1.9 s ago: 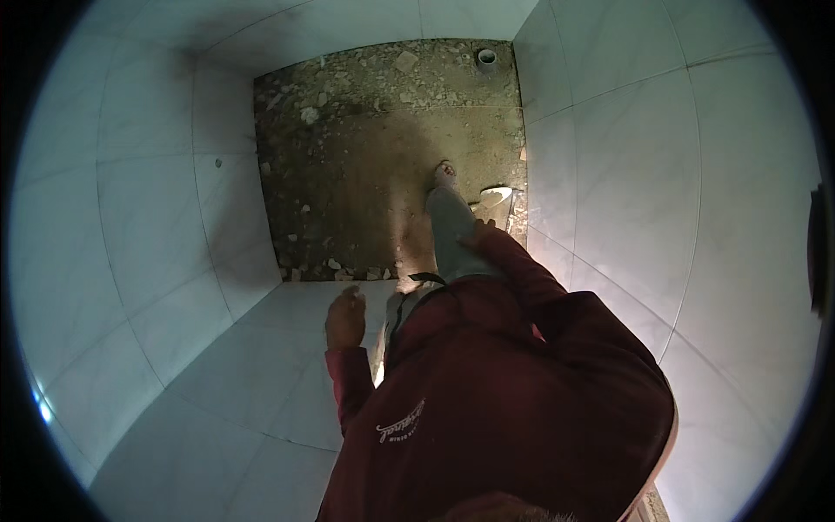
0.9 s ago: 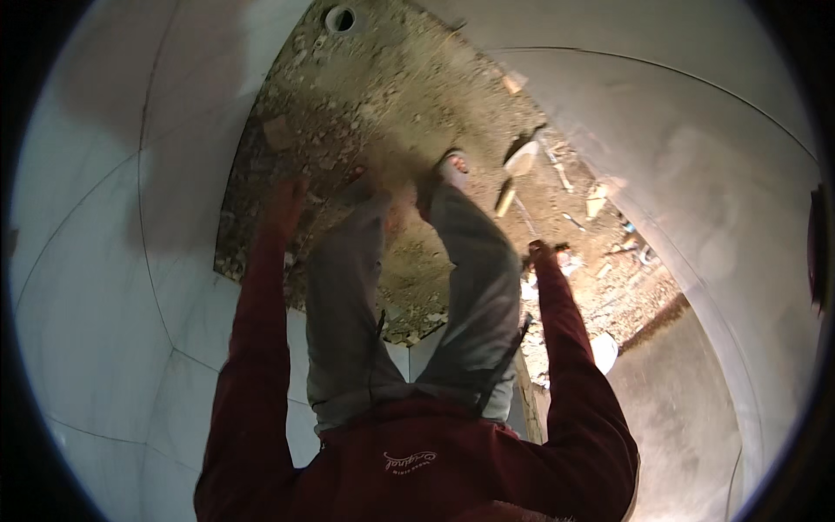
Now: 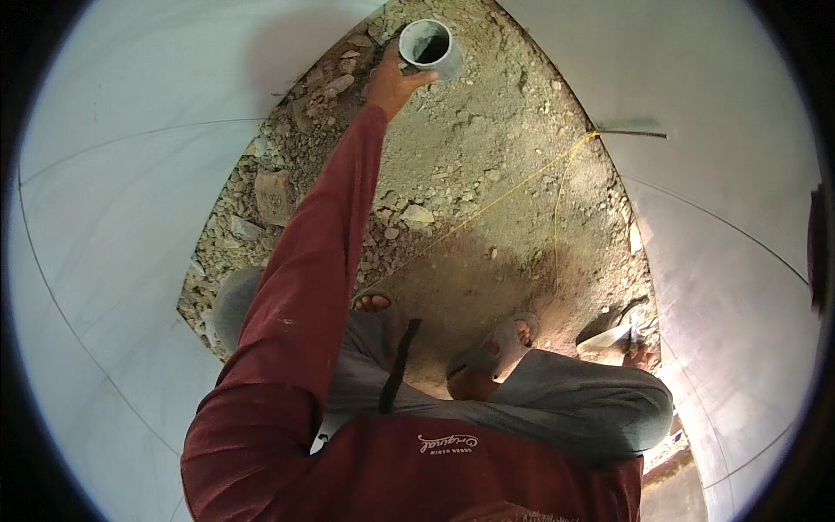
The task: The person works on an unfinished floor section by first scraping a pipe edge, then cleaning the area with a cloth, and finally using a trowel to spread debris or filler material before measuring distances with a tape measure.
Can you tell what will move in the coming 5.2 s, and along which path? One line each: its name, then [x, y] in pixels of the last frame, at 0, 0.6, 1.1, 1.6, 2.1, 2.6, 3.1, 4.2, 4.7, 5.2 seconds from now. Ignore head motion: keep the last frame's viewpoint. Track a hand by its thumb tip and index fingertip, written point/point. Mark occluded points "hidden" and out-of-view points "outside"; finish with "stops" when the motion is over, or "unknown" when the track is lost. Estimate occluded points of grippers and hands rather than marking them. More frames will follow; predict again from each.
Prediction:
metal hammer: [635, 334] [628, 292] [472, 55] [521, 47] [462, 50] [466, 71] [482, 95] [465, 49] [468, 51] [444, 56]
left hand: [441, 77]/[409, 37] [415, 40]/[413, 30] [432, 41]/[431, 31] [412, 49]/[412, 42] [427, 55]/[417, 39] [430, 46]/[416, 30] [428, 47]/[422, 34] [430, 49]/[426, 41] [427, 47]/[424, 40] [383, 49]/[412, 48]
right hand: [630, 355]/[644, 347] [651, 334]/[658, 328] [503, 81]/[521, 76] [523, 79]/[535, 85] [489, 87]/[505, 86] [494, 106]/[507, 108] [496, 138]/[507, 142] [475, 77]/[491, 85] [475, 75]/[492, 79] [465, 89]/[483, 97]

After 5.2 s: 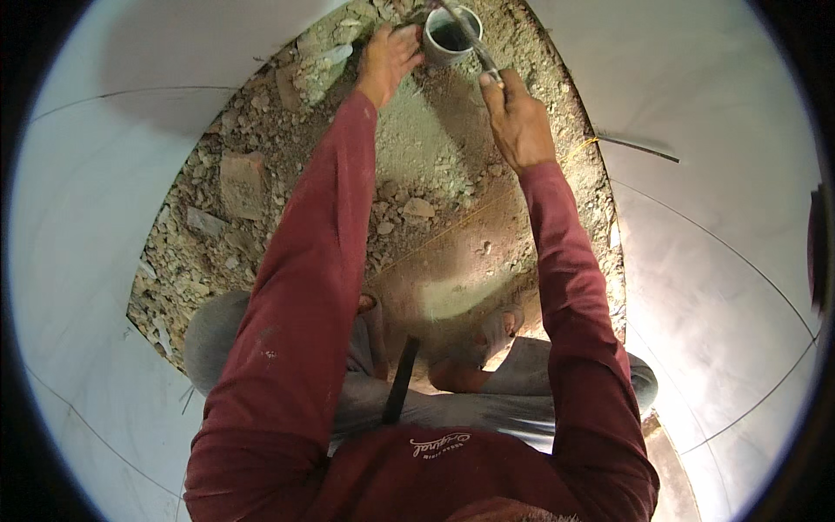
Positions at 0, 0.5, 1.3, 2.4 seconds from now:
metal hammer: [475, 43] [502, 79] [486, 33] [500, 57]
left hand: [385, 23]/[410, 27] [432, 23]/[430, 27] [424, 23]/[423, 23] [427, 24]/[422, 18]
right hand: [484, 81]/[496, 90] [504, 121]/[511, 126] [488, 64]/[497, 74] [503, 100]/[507, 107]

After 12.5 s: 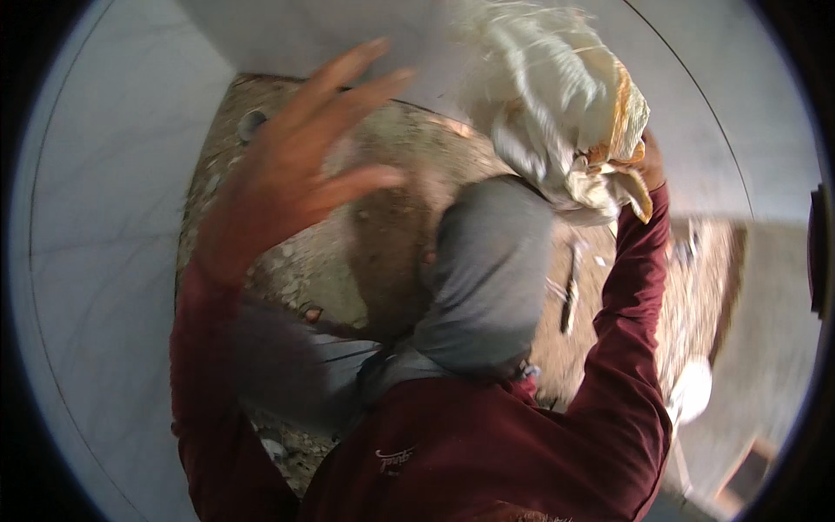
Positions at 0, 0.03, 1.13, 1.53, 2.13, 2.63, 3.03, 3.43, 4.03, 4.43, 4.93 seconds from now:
white woven sack cloth: [564, 107] [528, 88] [202, 124] [170, 84] [210, 59] [192, 178] [196, 91] [214, 80] [196, 186] [258, 133] [190, 91]
left hand: [369, 157]/[378, 69] [395, 161]/[405, 52] [147, 127]/[145, 115] [154, 105]/[158, 98] [184, 88]/[138, 78] [128, 95]/[137, 89] [124, 108]/[118, 100] [228, 83]/[183, 47] [132, 95]/[145, 89] [144, 97]/[149, 106] [128, 126]/[183, 89]
right hand: [606, 145]/[603, 129] [585, 112]/[579, 93] [250, 28]/[209, 63] [188, 86]/[225, 35] [190, 30]/outside [171, 121]/[184, 72] [245, 15]/[232, 0] [198, 46]/[175, 25] [164, 191]/[171, 102] [232, 55]/[232, 29] [218, 96]/[213, 77]

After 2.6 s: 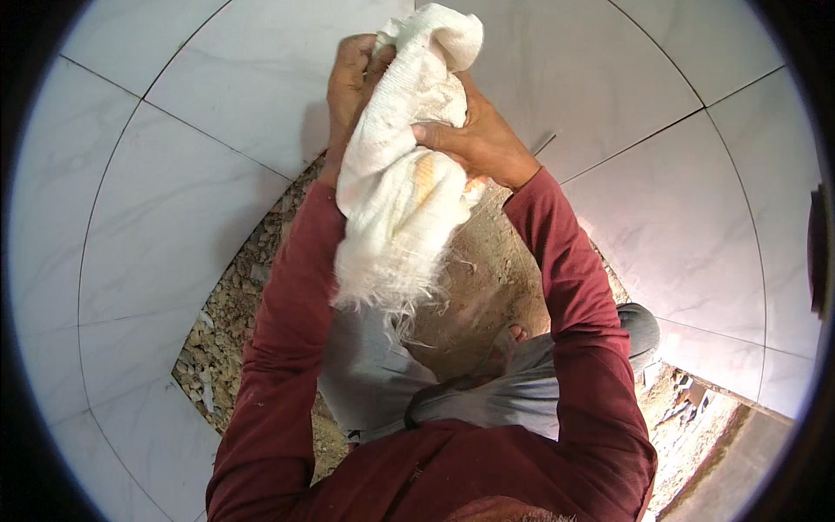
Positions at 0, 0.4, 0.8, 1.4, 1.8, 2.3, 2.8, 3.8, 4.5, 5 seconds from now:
white woven sack cloth: [402, 170] [443, 96] [486, 113] [400, 179] [460, 165] [431, 88] [425, 88] [381, 133] [381, 152] [375, 154]
left hand: [391, 48]/[392, 48] [359, 49]/[353, 35] [510, 135]/[461, 51] [393, 51]/[395, 53] [404, 65]/[391, 71] [369, 75]/[411, 75] [435, 119]/[421, 119] [394, 137]/[395, 126] [382, 120]/[379, 122] [385, 121]/[379, 130]
right hand: [425, 112]/[433, 67] [522, 69]/[516, 45] [488, 71]/[473, 29] [370, 161]/[405, 82] [479, 85]/[484, 59] [454, 114]/[452, 90] [438, 159]/[459, 122] [357, 175]/[395, 117] [413, 132]/[386, 131] [358, 185]/[389, 120]

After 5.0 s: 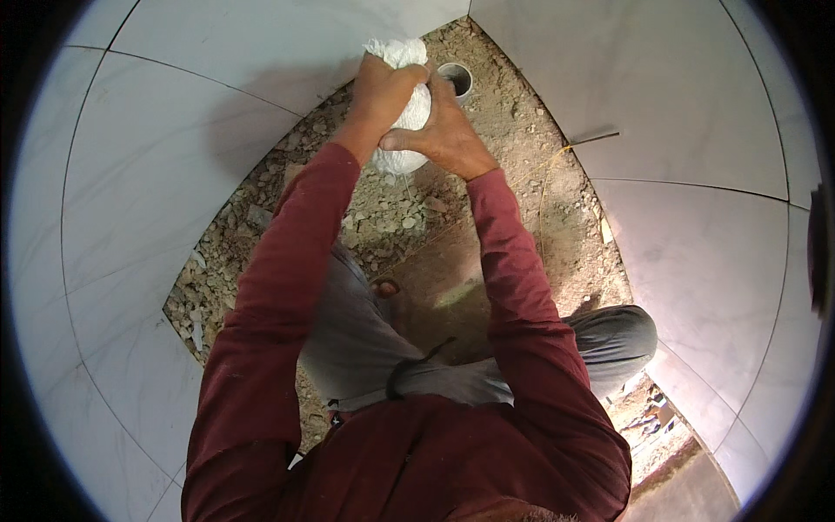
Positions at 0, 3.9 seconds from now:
white woven sack cloth: [406, 107] [459, 86]
right hand: [380, 145]/[429, 67] [463, 89]/[479, 81]

